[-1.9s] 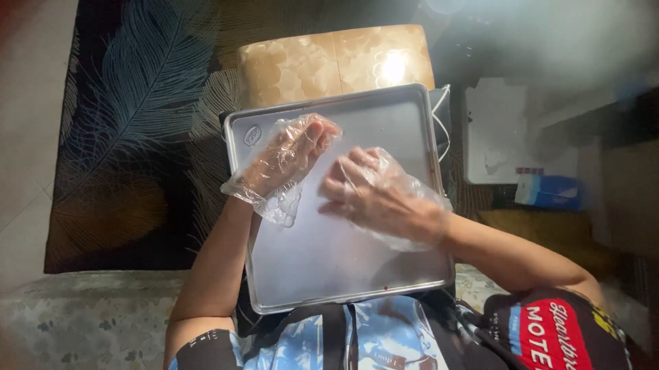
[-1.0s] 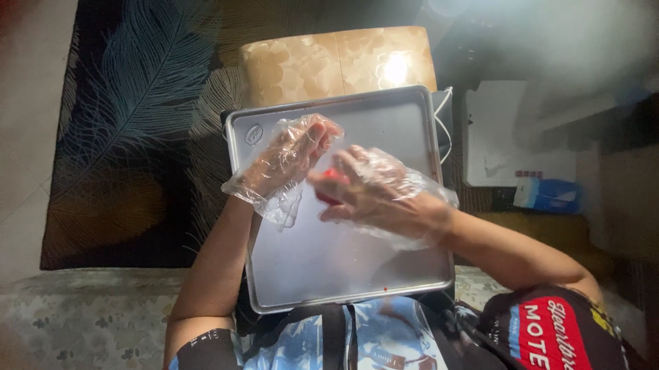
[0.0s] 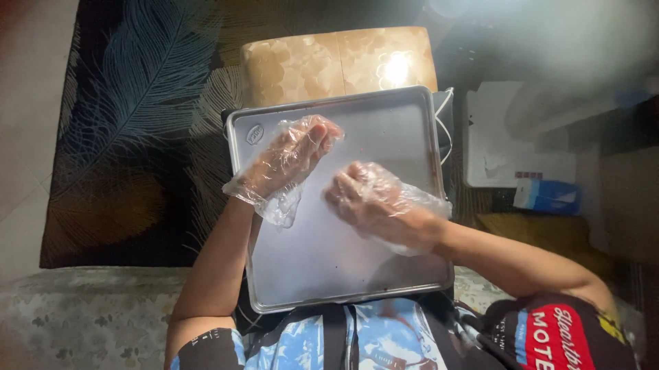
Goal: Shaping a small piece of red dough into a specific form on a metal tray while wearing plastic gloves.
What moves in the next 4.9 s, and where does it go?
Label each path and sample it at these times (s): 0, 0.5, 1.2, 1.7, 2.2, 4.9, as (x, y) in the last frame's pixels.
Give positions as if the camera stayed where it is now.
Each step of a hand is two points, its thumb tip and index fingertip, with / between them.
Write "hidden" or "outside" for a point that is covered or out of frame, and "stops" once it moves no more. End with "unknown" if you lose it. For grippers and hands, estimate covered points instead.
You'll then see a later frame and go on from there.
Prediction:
small lump of red dough: (325, 197) (331, 196) (333, 185) (354, 187) (350, 196) (328, 127)
left hand: (335, 116)/(315, 115) (342, 122)/(304, 88) (344, 131)/(330, 113) (366, 207)/(367, 170) (364, 196)/(348, 191) (272, 146)/(283, 114)
right hand: (348, 199)/(334, 195) (308, 203)/(310, 201) (307, 196)/(324, 192) (364, 159)/(348, 163) (378, 170)/(349, 163) (320, 163)/(313, 137)

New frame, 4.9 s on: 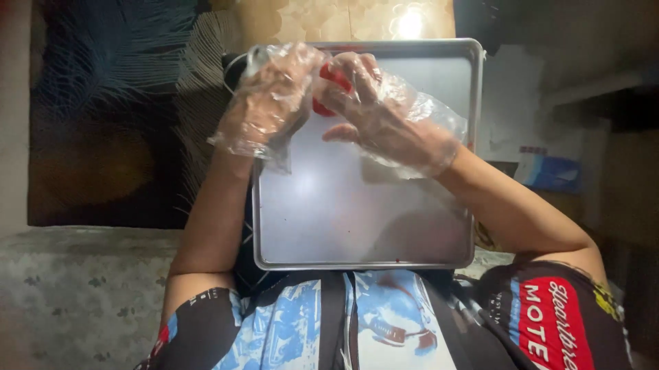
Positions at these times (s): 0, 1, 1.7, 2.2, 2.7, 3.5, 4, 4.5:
small lump of red dough: (331, 90) (346, 107) (326, 145) (359, 135) (366, 149) (370, 159) (372, 159) (371, 166)
left hand: (266, 111)/(278, 73) (250, 98)/(276, 72) (266, 92)/(283, 73) (246, 99)/(280, 64) (373, 167)/(370, 106) (380, 181)/(390, 158) (388, 151)/(370, 149) (369, 166)/(384, 177)
right hand: (319, 132)/(313, 103) (310, 110)/(342, 126) (293, 158)/(312, 138) (396, 153)/(344, 140) (410, 117)/(412, 83) (417, 107)/(411, 86) (423, 104)/(412, 85) (417, 105)/(409, 88)

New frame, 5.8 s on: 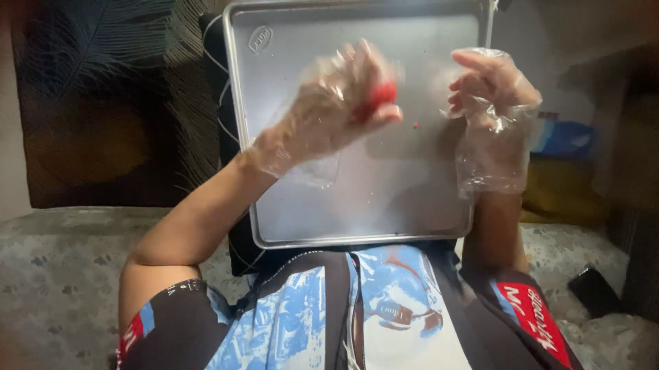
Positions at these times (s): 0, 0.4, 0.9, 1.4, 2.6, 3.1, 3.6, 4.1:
small lump of red dough: (377, 97) (416, 84) (435, 132) hidden (370, 125) (362, 123) hidden hidden
left hand: (402, 114)/(388, 73) (424, 77)/(424, 63) (451, 121)/(443, 118) (475, 107)/(481, 93) (355, 144)/(362, 89) (351, 131)/(358, 108) (319, 115)/(328, 95) (341, 105)/(341, 84)
right hand: (463, 91)/(458, 57) (487, 82)/(478, 66) (511, 86)/(497, 67) (533, 102)/(510, 72) (438, 115)/(451, 75) (370, 140)/(357, 107) (346, 108)/(342, 115) (374, 152)/(370, 147)

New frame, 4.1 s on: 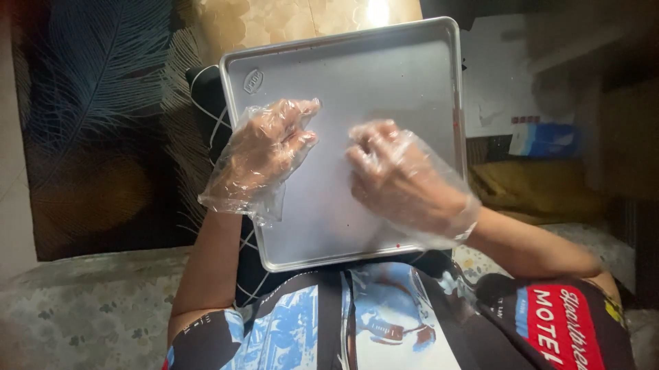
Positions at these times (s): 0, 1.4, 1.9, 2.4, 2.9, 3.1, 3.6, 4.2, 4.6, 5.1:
small lump of red dough: hidden (334, 152) (328, 144) (320, 133) (308, 174) (313, 161) (322, 168) (331, 176) (328, 152) (315, 164)
left hand: (317, 136)/(314, 117) (275, 148)/(263, 102) (292, 169)/(292, 125) (306, 168)/(294, 137) (260, 158)/(278, 153) (302, 181)/(302, 160) (303, 169)/(289, 138) (296, 170)/(288, 143) (285, 173)/(280, 149) (301, 160)/(289, 133)
right hand: (350, 175)/(346, 171) (310, 166)/(330, 157) (299, 191)/(298, 170) (303, 192)/(309, 144) (288, 180)/(289, 175) (297, 205)/(299, 166) (303, 176)/(317, 174) (298, 208)/(314, 166) (299, 165)/(314, 164) (287, 178)/(308, 155)

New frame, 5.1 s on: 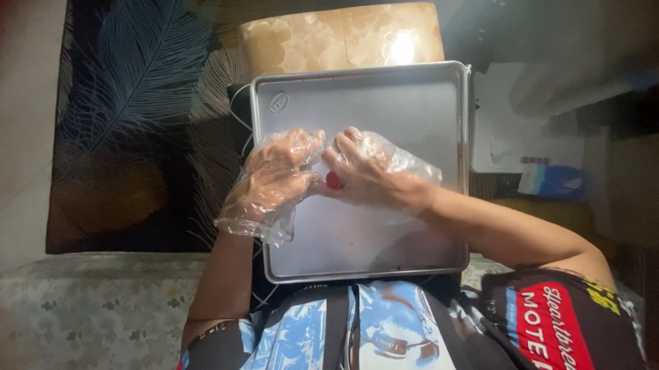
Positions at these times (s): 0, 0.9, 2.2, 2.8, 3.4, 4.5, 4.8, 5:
small lump of red dough: (337, 178) (333, 186) (335, 196) hidden hidden (341, 176) (330, 200) (332, 195)
left hand: (324, 173)/(317, 147) (324, 177)/(322, 143) (321, 182)/(322, 151) (321, 182)/(319, 150) (324, 179)/(321, 154) (315, 174)/(315, 162) (315, 175)/(324, 157) (315, 172)/(329, 149)
right hand: (310, 189)/(331, 169) (310, 209)/(329, 189) (322, 217)/(333, 185) (321, 213)/(325, 160) (326, 194)/(336, 185) (327, 219)/(337, 167) (313, 220)/(311, 190) (315, 202)/(322, 184)

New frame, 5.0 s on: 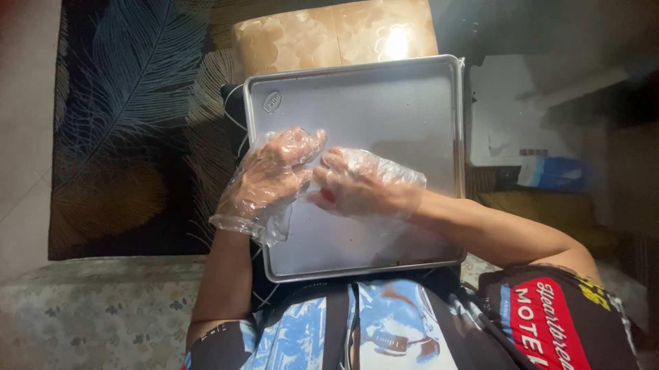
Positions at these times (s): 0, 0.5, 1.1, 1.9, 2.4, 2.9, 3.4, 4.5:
small lump of red dough: (328, 192) (328, 192) (342, 168) (369, 195) (370, 182) (378, 183) hidden (387, 184)
left hand: (310, 169)/(324, 147) (312, 170)/(320, 148) (316, 178)/(324, 158) (376, 195)/(362, 192) (375, 199)/(375, 197) (390, 190)/(373, 181) (379, 198)/(368, 195) (392, 192)/(379, 182)
right hand: (311, 200)/(318, 182) (319, 209)/(318, 171) (340, 208)/(331, 128) (395, 134)/(389, 110) (401, 135)/(385, 122) (401, 139)/(384, 124) (394, 132)/(383, 122) (398, 148)/(380, 129)

